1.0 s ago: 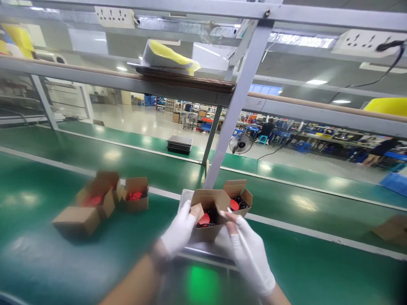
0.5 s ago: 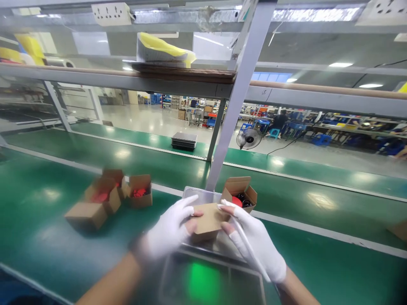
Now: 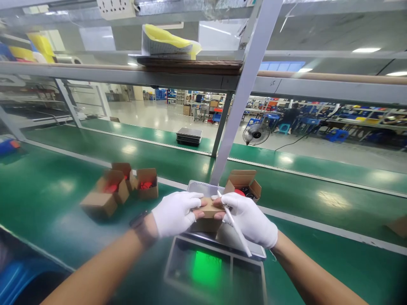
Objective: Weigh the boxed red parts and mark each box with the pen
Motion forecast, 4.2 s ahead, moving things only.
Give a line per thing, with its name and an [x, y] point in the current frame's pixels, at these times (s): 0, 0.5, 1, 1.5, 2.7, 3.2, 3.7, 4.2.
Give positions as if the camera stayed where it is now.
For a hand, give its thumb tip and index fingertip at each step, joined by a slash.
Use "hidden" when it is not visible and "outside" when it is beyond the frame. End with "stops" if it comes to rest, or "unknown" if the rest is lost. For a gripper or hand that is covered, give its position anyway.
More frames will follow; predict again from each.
white pen: [235, 225] [244, 234] [238, 249] [311, 275] [247, 266] [269, 235] [232, 197] [232, 197]
cardboard box with red part: [209, 215] [209, 214] [212, 215] [161, 224] [132, 187] stops
cardboard box with red part: [243, 187] [243, 187] [243, 187] [243, 187] [227, 212] [222, 210] [216, 206] [216, 205]
left hand: [203, 212]/[207, 207] [201, 218]/[207, 205] [211, 227]/[215, 205] [157, 231]/[160, 215] [221, 217]/[208, 202] [202, 199]/[205, 211] stops
right hand: [216, 214]/[213, 205] [224, 213]/[218, 209] [223, 221]/[211, 210] [293, 250]/[292, 246] [235, 239]/[231, 221] [233, 225]/[225, 215] [213, 198]/[215, 209] [213, 198]/[215, 210]

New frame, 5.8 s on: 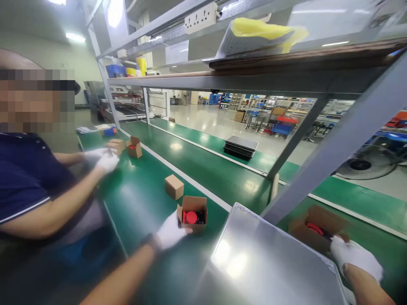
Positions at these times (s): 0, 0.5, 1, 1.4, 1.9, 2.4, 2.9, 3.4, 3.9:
white pen: hidden hidden hidden hidden outside outside [338, 282] [339, 284] outside
cardboard box with red part: [193, 215] [166, 175] stops
cardboard box with red part: [318, 232] outside [283, 268] [283, 268] [299, 280] [296, 279] [292, 274] stops
left hand: [193, 230]/[191, 214] [165, 191]/[161, 192] [184, 233]/[181, 232] [200, 237]/[198, 238] [280, 260]/[261, 258] [268, 246]/[263, 261] stops
right hand: [336, 241]/[346, 252] outside unknown

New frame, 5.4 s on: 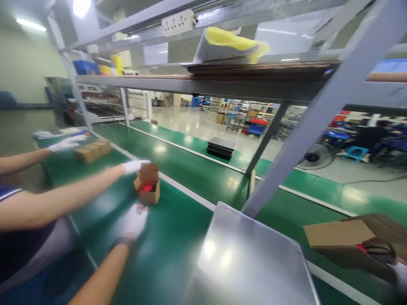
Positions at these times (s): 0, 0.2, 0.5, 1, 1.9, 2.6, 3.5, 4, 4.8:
white pen: hidden hidden hidden outside [314, 274] [309, 267] hidden hidden outside
cardboard box with red part: hidden hidden [269, 260] [269, 260] [270, 254] [270, 257] [288, 273] [157, 221] [141, 195]
cardboard box with red part: hidden outside outside outside outside outside outside outside [269, 262]
left hand: [147, 208]/[143, 208] [165, 216]/[161, 219] [176, 233]/[172, 235] [186, 242]/[184, 246] [252, 245]/[253, 261] [251, 244]/[253, 262] [288, 298]/[275, 251] [157, 234]/[153, 216] [180, 235]/[173, 242]

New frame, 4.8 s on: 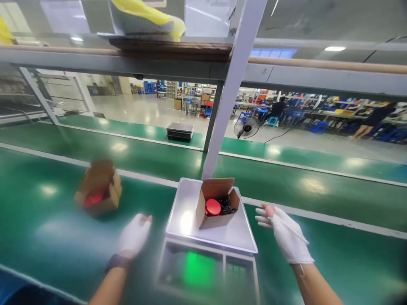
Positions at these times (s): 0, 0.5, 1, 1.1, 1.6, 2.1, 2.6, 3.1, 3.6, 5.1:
white pen: [289, 229] [268, 240] [236, 257] [234, 249] [232, 197] [224, 190] [225, 191] [290, 215] hidden hidden
left hand: [150, 216]/[145, 225] [155, 224]/[151, 233] [204, 203]/[193, 209] [202, 196]/[198, 208] [197, 196]/[202, 205] [196, 195]/[200, 206] [196, 194]/[199, 205] [188, 187]/[197, 196] [209, 194]/[204, 184] [205, 201]/[202, 185]
right hand: [265, 210]/[260, 207] [261, 244]/[257, 239] [231, 237]/[222, 220] [228, 228]/[217, 212] [209, 196]/[207, 205] [206, 192]/[208, 205] [207, 193]/[208, 206] [256, 188]/[253, 184] [223, 197]/[218, 195] [223, 203]/[222, 188]

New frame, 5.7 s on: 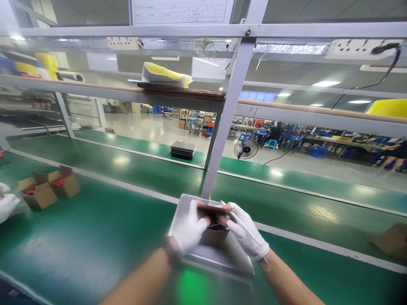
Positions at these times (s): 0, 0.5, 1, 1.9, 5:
white pen: hidden [245, 244] [245, 233] [242, 237] hidden
cardboard box with red part: hidden hidden [400, 243] [400, 243] [274, 206]
right hand: [221, 216]/[221, 216] [227, 230]/[222, 224] [223, 230]/[221, 220] [222, 224]/[225, 230] [287, 202]/[289, 206]

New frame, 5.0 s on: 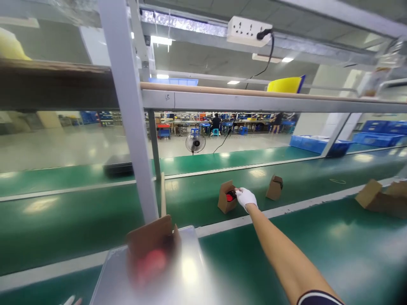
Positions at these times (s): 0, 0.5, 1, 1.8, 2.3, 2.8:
cardboard box with red part: [153, 254] [153, 254] [156, 253] outside outside outside
cardboard box with red part: [228, 197] [232, 207] [241, 224] [168, 262] stops

